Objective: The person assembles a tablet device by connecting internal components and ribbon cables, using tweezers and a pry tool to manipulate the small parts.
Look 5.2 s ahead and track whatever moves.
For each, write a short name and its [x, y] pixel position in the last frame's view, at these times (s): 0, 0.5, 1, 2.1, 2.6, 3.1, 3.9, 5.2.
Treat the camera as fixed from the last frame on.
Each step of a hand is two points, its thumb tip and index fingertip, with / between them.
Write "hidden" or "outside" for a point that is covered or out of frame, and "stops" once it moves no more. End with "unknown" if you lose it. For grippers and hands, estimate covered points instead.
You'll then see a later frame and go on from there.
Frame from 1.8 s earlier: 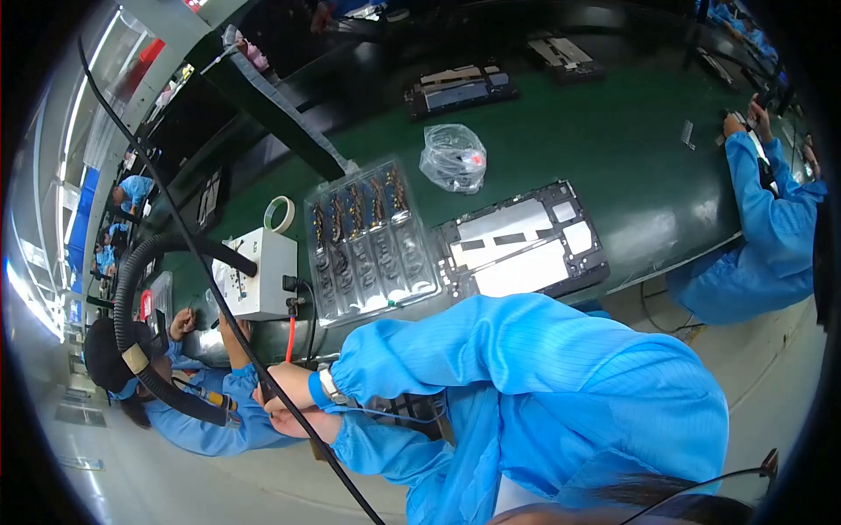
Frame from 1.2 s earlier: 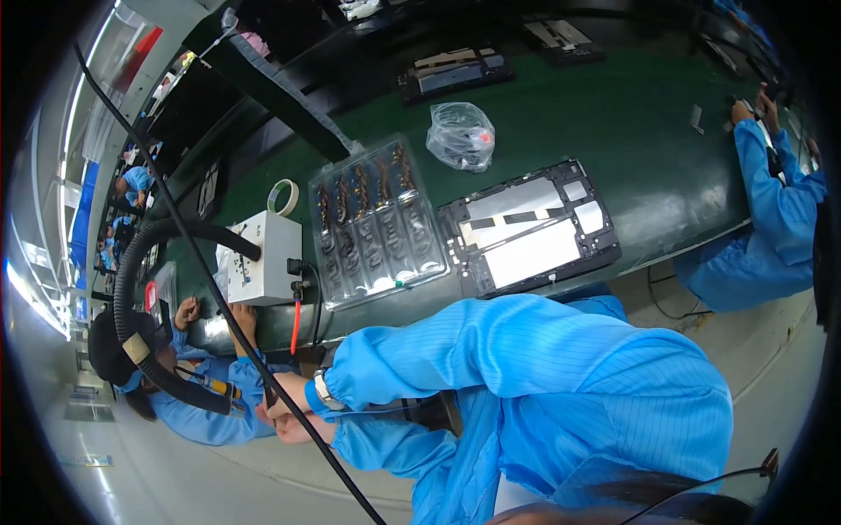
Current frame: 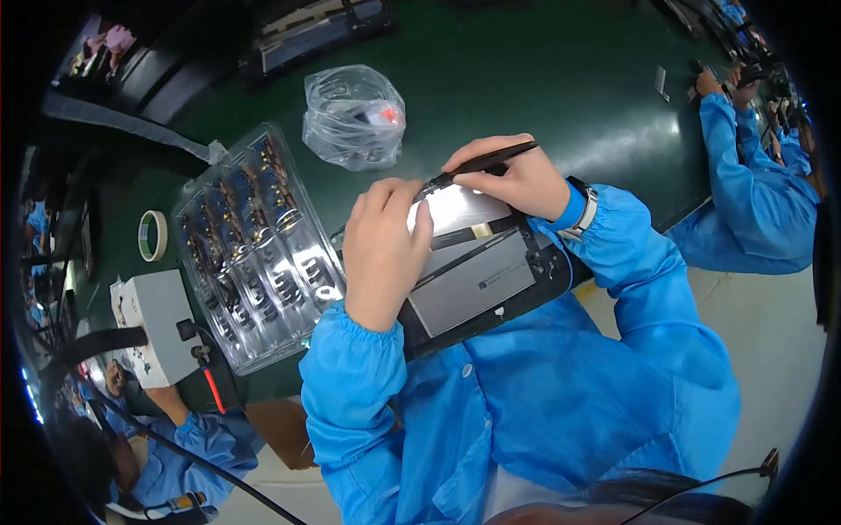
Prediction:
black tweezers: [486, 160] [489, 174] [491, 175] [547, 124] [626, 172] [626, 195] [539, 233] [527, 330]
thin black ribbon cable: hidden hidden hidden hidden hidden [170, 216] [466, 221] [463, 314]
left hand: [419, 208]/[416, 189] [427, 221]/[426, 186] [422, 220]/[409, 178] [209, 288]/[203, 278] [176, 228]/[171, 220] [166, 225]/[162, 220] [480, 290]/[493, 272] [309, 420]/[303, 415]
right hand: [461, 181]/[448, 168] [460, 193]/[448, 176] [463, 190]/[453, 177] [517, 134]/[508, 139] [581, 160]/[575, 158] [583, 177]/[572, 178] [484, 259]/[464, 240] [490, 351]/[466, 335]

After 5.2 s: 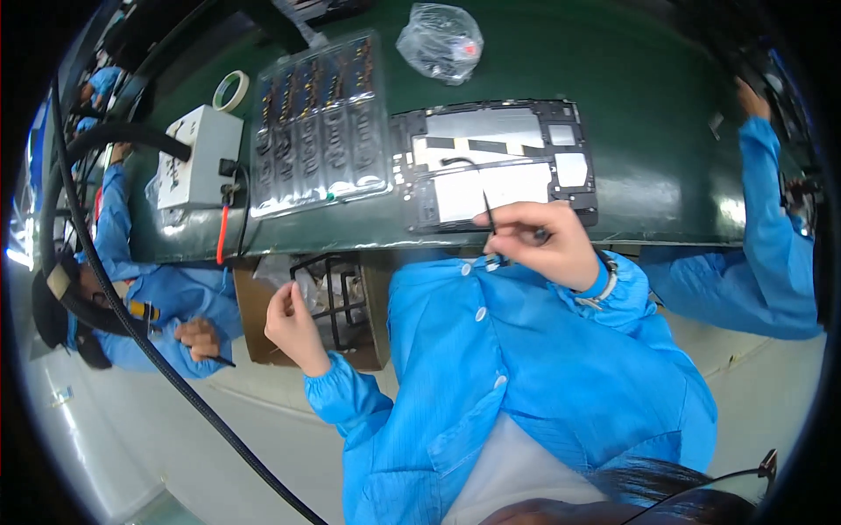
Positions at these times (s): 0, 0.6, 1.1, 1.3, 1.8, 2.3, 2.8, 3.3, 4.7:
black tweezers: [536, 236] [539, 192] [543, 227] [610, 206] [641, 123] [506, 153] [523, 155] [605, 126] [534, 123]
thin black ribbon cable: [484, 197] [472, 177] [474, 163] [523, 184] [592, 119] [492, 110] [500, 108] [525, 115] hidden
left hand: [296, 287]/[293, 281] [441, 178]/[428, 154] [457, 167]/[460, 146] [341, 184]/[339, 171] [321, 215]/[327, 201] [463, 115]/[472, 57] [463, 135]/[491, 77] [463, 147]/[497, 98] [490, 283]/[518, 265]
right hand: [496, 245]/[480, 219] [482, 209]/[470, 165] [483, 192]/[482, 165] [552, 195]/[550, 179] [605, 109]/[601, 96] [515, 131]/[502, 115] [521, 132]/[513, 111] [587, 126]/[586, 108] [538, 108]/[510, 87]

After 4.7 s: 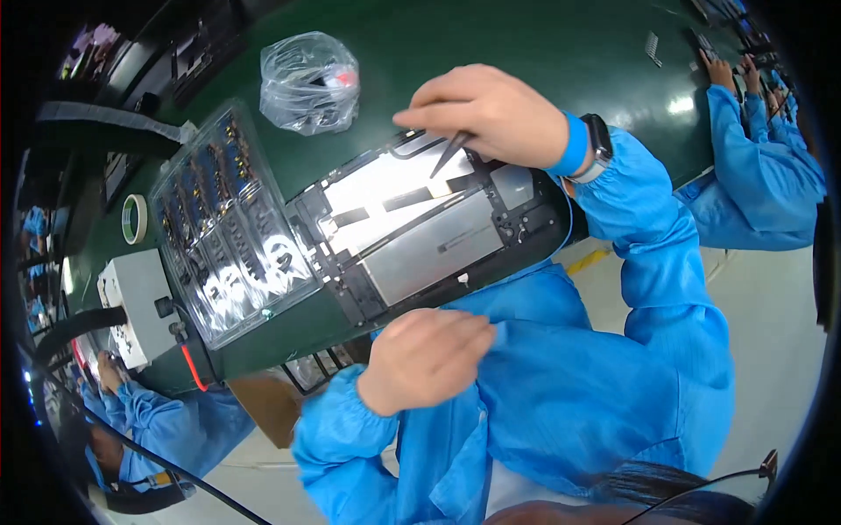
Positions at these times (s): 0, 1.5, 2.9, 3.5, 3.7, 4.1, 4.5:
open tablet with silver panels: [423, 226] [501, 194] [448, 150] [270, 11] [271, 17] [219, 33] [219, 33]
black tweezers: [452, 150] hidden [618, 113] outside outside [504, 42] [594, 117]
left hand: [465, 358]/[487, 331] [495, 245]/[568, 203] [411, 321]/[354, 269] [449, 327]/[451, 297] [382, 326]/[381, 299] [124, 171]/[128, 166] [117, 165]/[120, 154]
right hand: [451, 126]/[407, 119] [515, 72]/[467, 19] [590, 123]/[570, 92] outside outside [465, 42]/[453, 42] [560, 97]/[552, 93]

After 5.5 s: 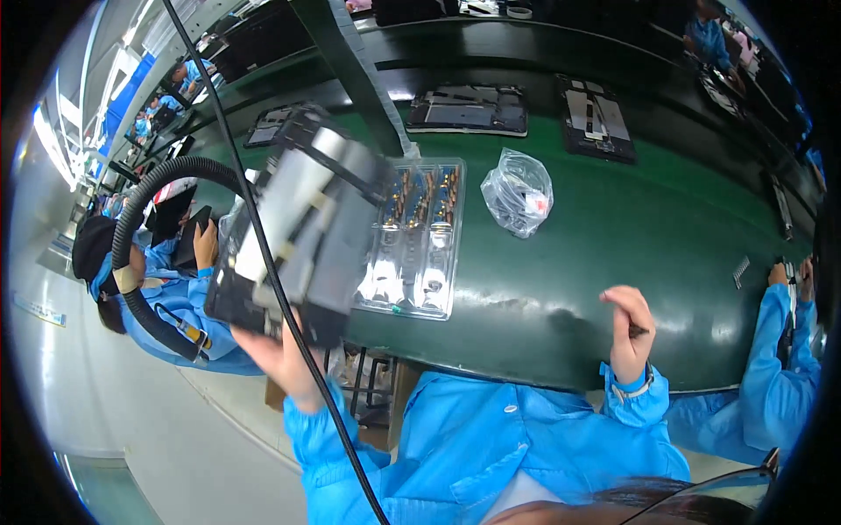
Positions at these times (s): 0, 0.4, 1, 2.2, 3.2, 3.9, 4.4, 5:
open tablet with silver panels: [300, 230] [552, 318] [554, 307] stops
black tweezers: [636, 329] [660, 302] [663, 301] [556, 214] [546, 350] [516, 393] [495, 395] [485, 384]
tiny round black part: hidden hidden hidden hidden [511, 297] [477, 339] [437, 357] [417, 359]
left hand: [289, 311]/[239, 291] [481, 326]/[465, 283] [533, 332]/[524, 261] unknown
right hand: [618, 306]/[607, 292] [643, 311]/[627, 296] [653, 299]/[649, 289] [537, 226]/[533, 214] [541, 341]/[534, 327] [511, 380]/[502, 365] [472, 386]/[459, 366] [457, 383]/[445, 363]

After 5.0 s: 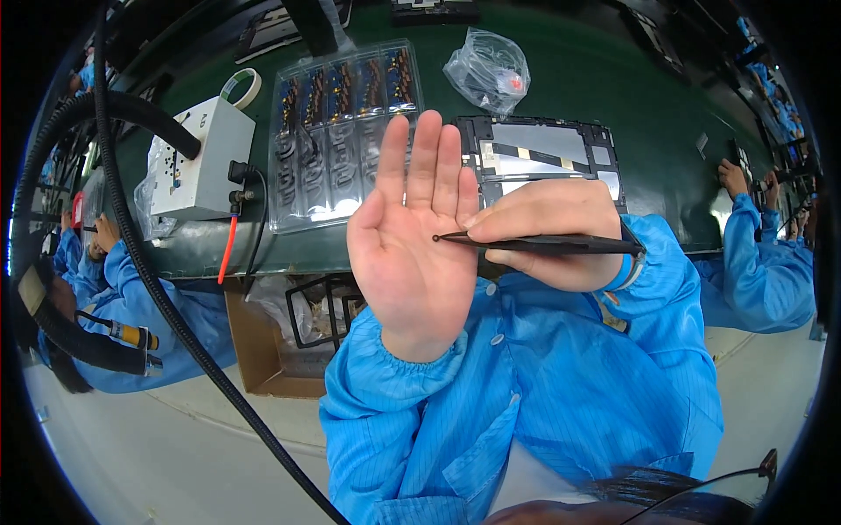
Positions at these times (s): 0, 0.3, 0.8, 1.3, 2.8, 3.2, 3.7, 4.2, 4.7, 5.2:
black tweezers: [539, 244] [534, 242] [518, 241] [267, 254] [280, 298] [623, 132] [573, 123] [581, 123] [572, 128] [576, 116]
right hand: [495, 257]/[480, 228] [487, 254]/[467, 224] [472, 256]/[450, 226] [256, 295]/[248, 286] [251, 312]/[241, 309] [598, 134]/[590, 119] [554, 130]/[545, 121] [559, 129]/[552, 117] [554, 135]/[545, 123] [556, 124]/[548, 114]

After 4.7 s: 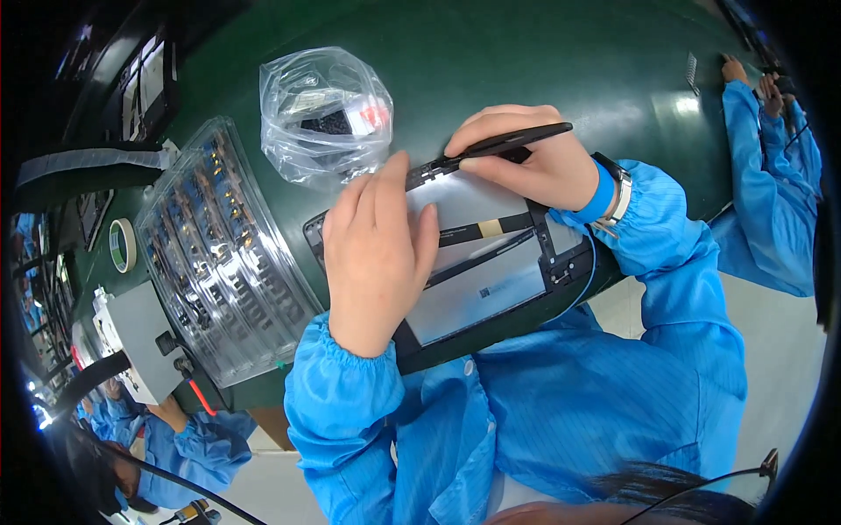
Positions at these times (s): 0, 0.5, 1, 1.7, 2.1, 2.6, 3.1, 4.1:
black tweezers: [502, 144] [505, 123] [515, 107] [509, 99] [512, 101] [510, 102] [511, 101] [547, 223]
left hand: [420, 210]/[400, 158] [425, 205]/[404, 154] [234, 288]/[206, 261] [152, 253]/[146, 242] [152, 258]/[148, 253] [155, 247]/[150, 236] [157, 254]/[154, 241] [449, 341]/[465, 331]
right hand: [475, 167]/[454, 151] [472, 149]/[456, 132] [481, 129]/[463, 107] [477, 119]/[458, 97] [482, 119]/[461, 100] [479, 121]/[460, 101] [480, 122]/[462, 102] [479, 284]/[454, 260]

